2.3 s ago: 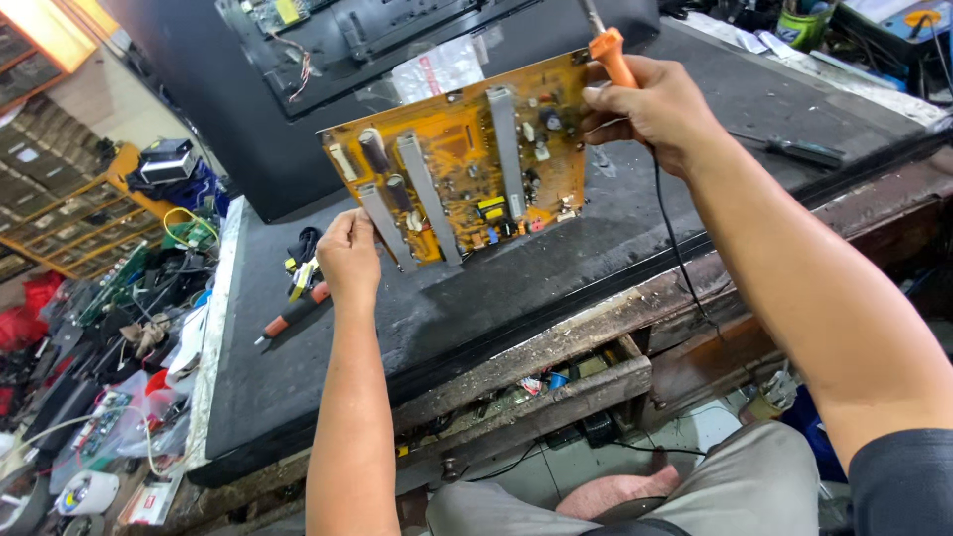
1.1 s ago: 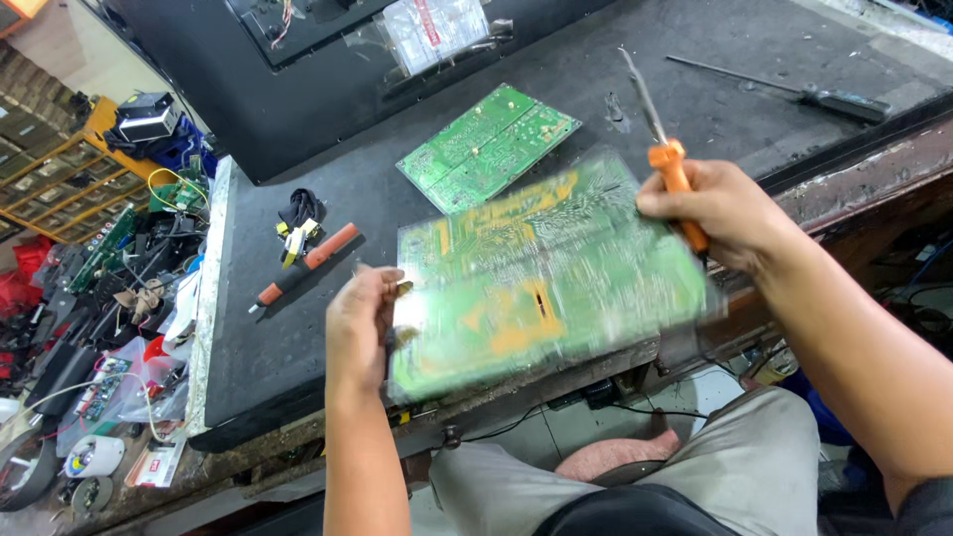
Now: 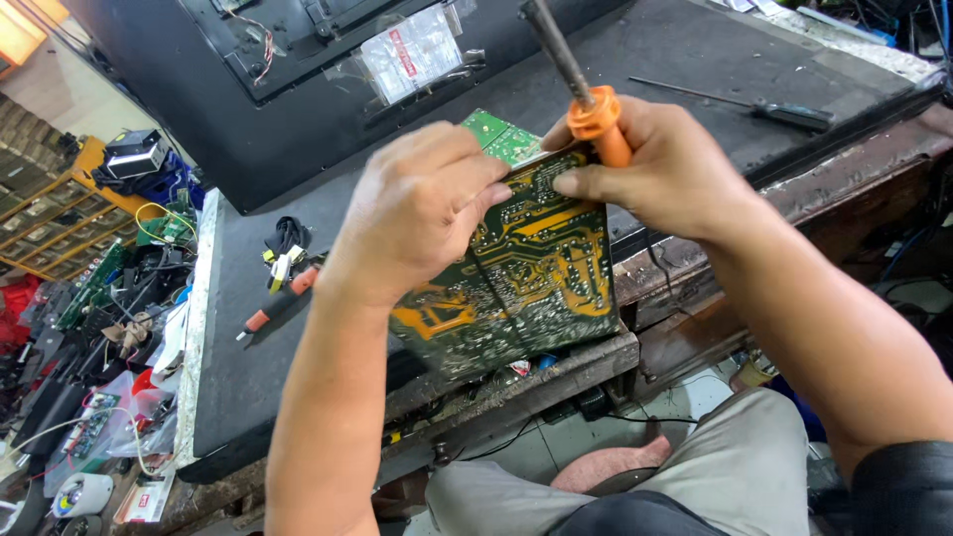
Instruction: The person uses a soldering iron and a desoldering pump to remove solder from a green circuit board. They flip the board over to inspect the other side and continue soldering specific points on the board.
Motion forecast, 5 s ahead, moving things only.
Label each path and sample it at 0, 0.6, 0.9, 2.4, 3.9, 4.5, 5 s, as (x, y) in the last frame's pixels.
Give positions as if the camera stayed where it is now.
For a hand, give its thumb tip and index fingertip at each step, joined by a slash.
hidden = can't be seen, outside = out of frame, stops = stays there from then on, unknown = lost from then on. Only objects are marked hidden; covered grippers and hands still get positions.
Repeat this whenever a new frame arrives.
large green and orange circuit board: (509, 275) (593, 288) (596, 330) (482, 200) (491, 223) stops
orange-handled soldering iron: (596, 116) (752, 166) (784, 198) (628, 131) (642, 185) (656, 234) (612, 252)
left hand: (509, 184)/(497, 183) (560, 407)/(565, 386) (522, 417)/(498, 413) (364, 240)/(380, 239) (486, 329)/(501, 344) (498, 328)/(499, 318) (478, 313)/(510, 315)
right hand: (557, 186)/(554, 149) (702, 188)/(713, 174) (744, 217)/(745, 223) (595, 156)/(599, 147) (607, 218)/(616, 197) (675, 281)/(672, 267) (633, 286)/(631, 262)

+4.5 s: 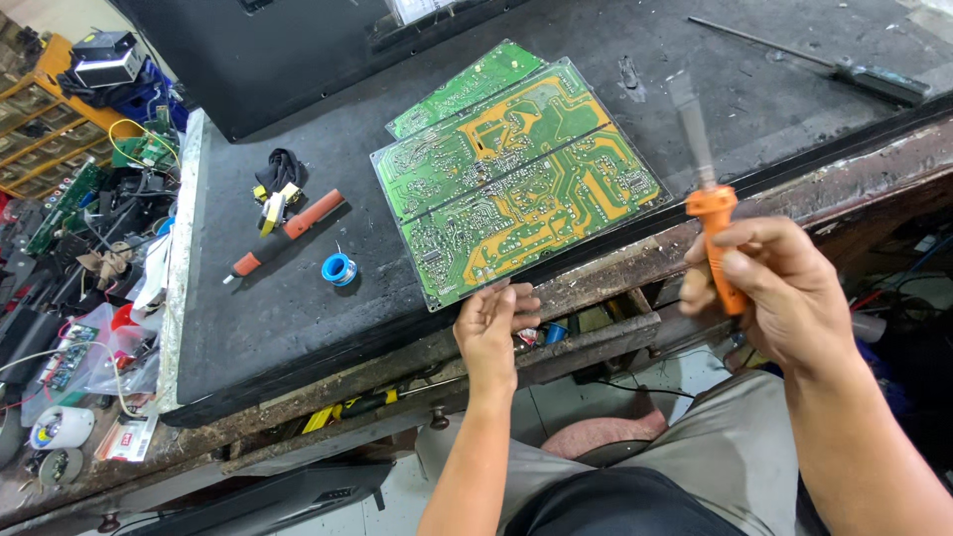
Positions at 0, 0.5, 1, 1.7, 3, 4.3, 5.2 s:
orange-handled soldering iron: (712, 205) (659, 223) (612, 273) (624, 262) (589, 284) (579, 286) (577, 293)
left hand: (510, 294)/(512, 282) (492, 276)/(525, 281) (482, 287)/(503, 287) (358, 255)/(308, 244) (409, 236)/(398, 245) stops
right hand: (725, 261)/(725, 245) (682, 265)/(677, 235) (632, 300)/(640, 273) (642, 295)/(651, 273) (609, 313)/(610, 292) (605, 316)/(597, 302) (598, 333)/(592, 316)

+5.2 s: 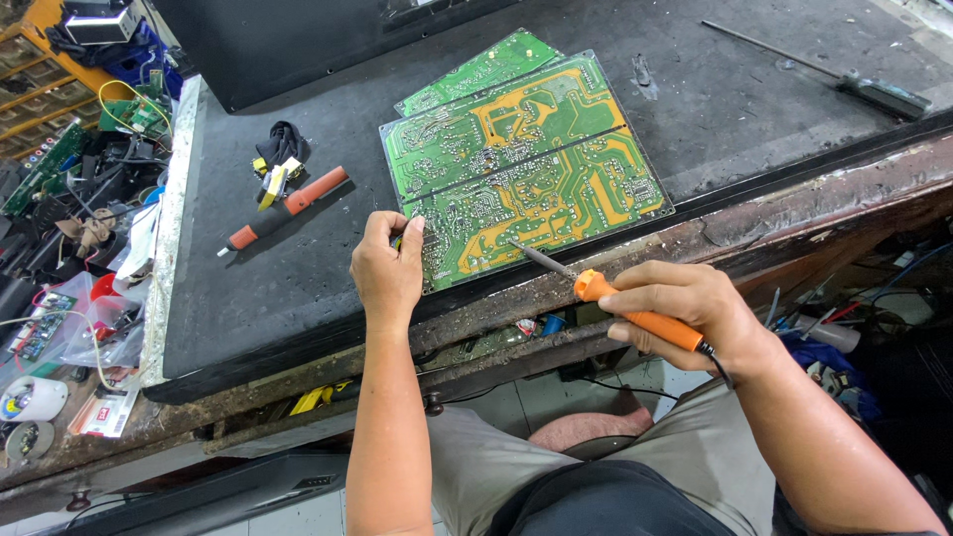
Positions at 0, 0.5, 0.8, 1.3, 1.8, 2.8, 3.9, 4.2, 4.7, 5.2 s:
orange-handled soldering iron: (591, 286) (591, 281) (588, 284) (589, 283) (592, 281) (584, 275) (595, 275) (595, 272) (616, 251) (605, 263)
left hand: (417, 220)/(404, 230) (417, 221)/(403, 231) (416, 220)/(404, 231) (417, 220)/(404, 228) (417, 220)/(404, 230) (416, 220)/(403, 231) (489, 244)/(484, 252) stops
right hand: (611, 327)/(606, 310) (607, 316)/(604, 303) (602, 322)/(600, 305) (609, 319)/(603, 303) (616, 314)/(612, 301) (601, 306)/(603, 290) (621, 303)/(626, 279) (626, 298)/(632, 274) (649, 269)/(643, 251) (642, 266)/(636, 251)

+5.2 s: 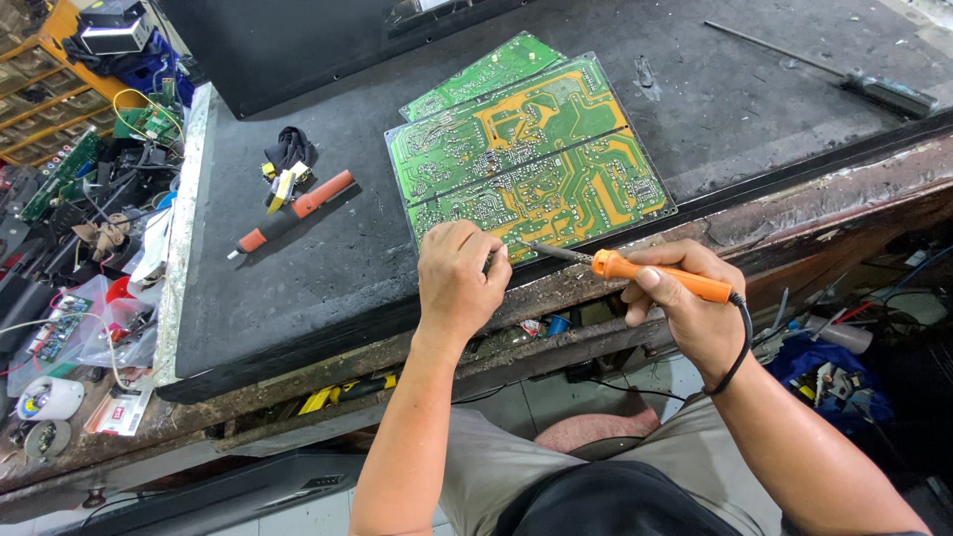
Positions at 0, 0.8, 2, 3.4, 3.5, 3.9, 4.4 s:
orange-handled soldering iron: (609, 264) (610, 262) (599, 278) (598, 280) (597, 280) (599, 278) (601, 273)
right hand: (646, 266)/(640, 251) (653, 259)/(637, 255) (625, 299)/(625, 276) (628, 299)/(626, 280) (626, 297)/(625, 278) (626, 294)/(625, 274) (628, 284)/(625, 266)

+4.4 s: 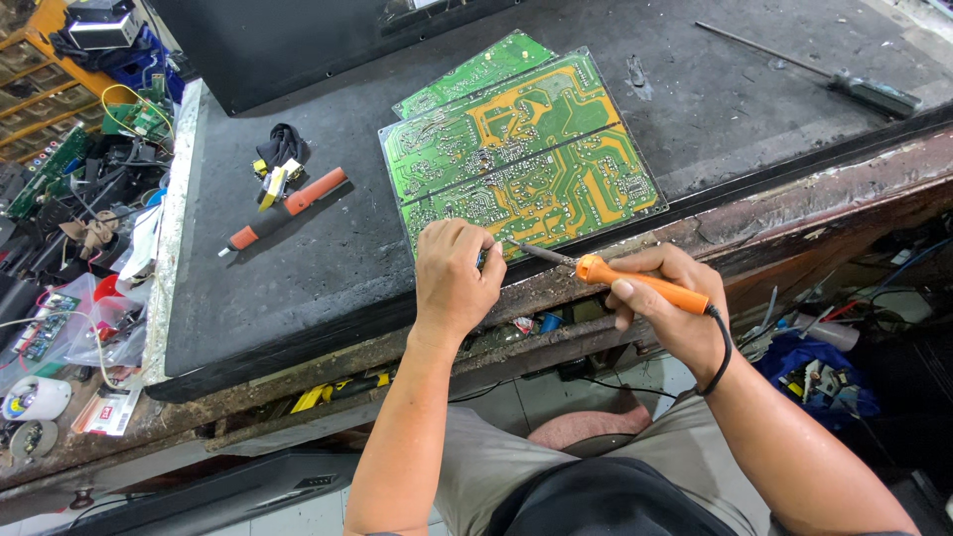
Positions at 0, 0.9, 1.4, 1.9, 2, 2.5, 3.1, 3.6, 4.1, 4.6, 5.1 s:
blue solder wire spool: (481, 259) (483, 256) (466, 250) (345, 241) (348, 244) stops
left hand: (494, 246)/(485, 253) (495, 246)/(487, 254) (485, 237)/(480, 244) (362, 235)/(336, 222) (366, 234)/(337, 219) (370, 237)/(342, 222) (371, 240)/(350, 232) (371, 239)/(348, 233) (369, 237)/(348, 232) (375, 240)/(337, 221) (490, 300)/(492, 278)

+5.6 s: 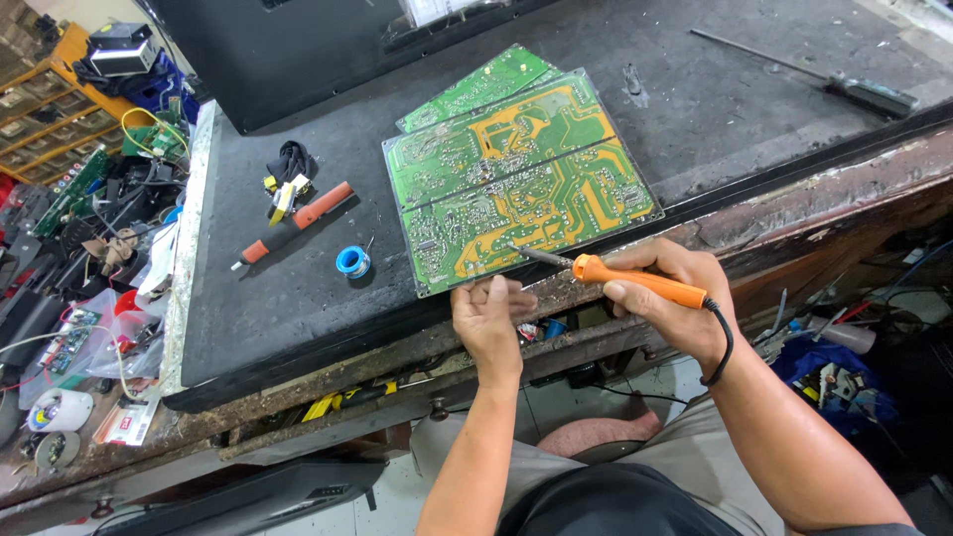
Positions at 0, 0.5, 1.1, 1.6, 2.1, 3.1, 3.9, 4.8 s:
large green and orange circuit board: (520, 180) (515, 204) stops
orange-handled soldering iron: (590, 270) (598, 291) (598, 291) (598, 291) (600, 293) (607, 290) (602, 295) (600, 303)
left hand: (495, 279)/(495, 278) (489, 311)/(516, 322) (514, 290)/(510, 279) (515, 285)/(510, 274) (524, 287)/(516, 275) (527, 289)/(521, 272) (525, 285)/(517, 269) (522, 288)/(508, 267)
right hand: (609, 286)/(611, 263) (622, 307)/(624, 279) (628, 306)/(626, 281) (627, 306)/(625, 282) (628, 305)/(627, 282) (636, 304)/(637, 282) (625, 314)/(627, 288) (618, 331)/(620, 303)

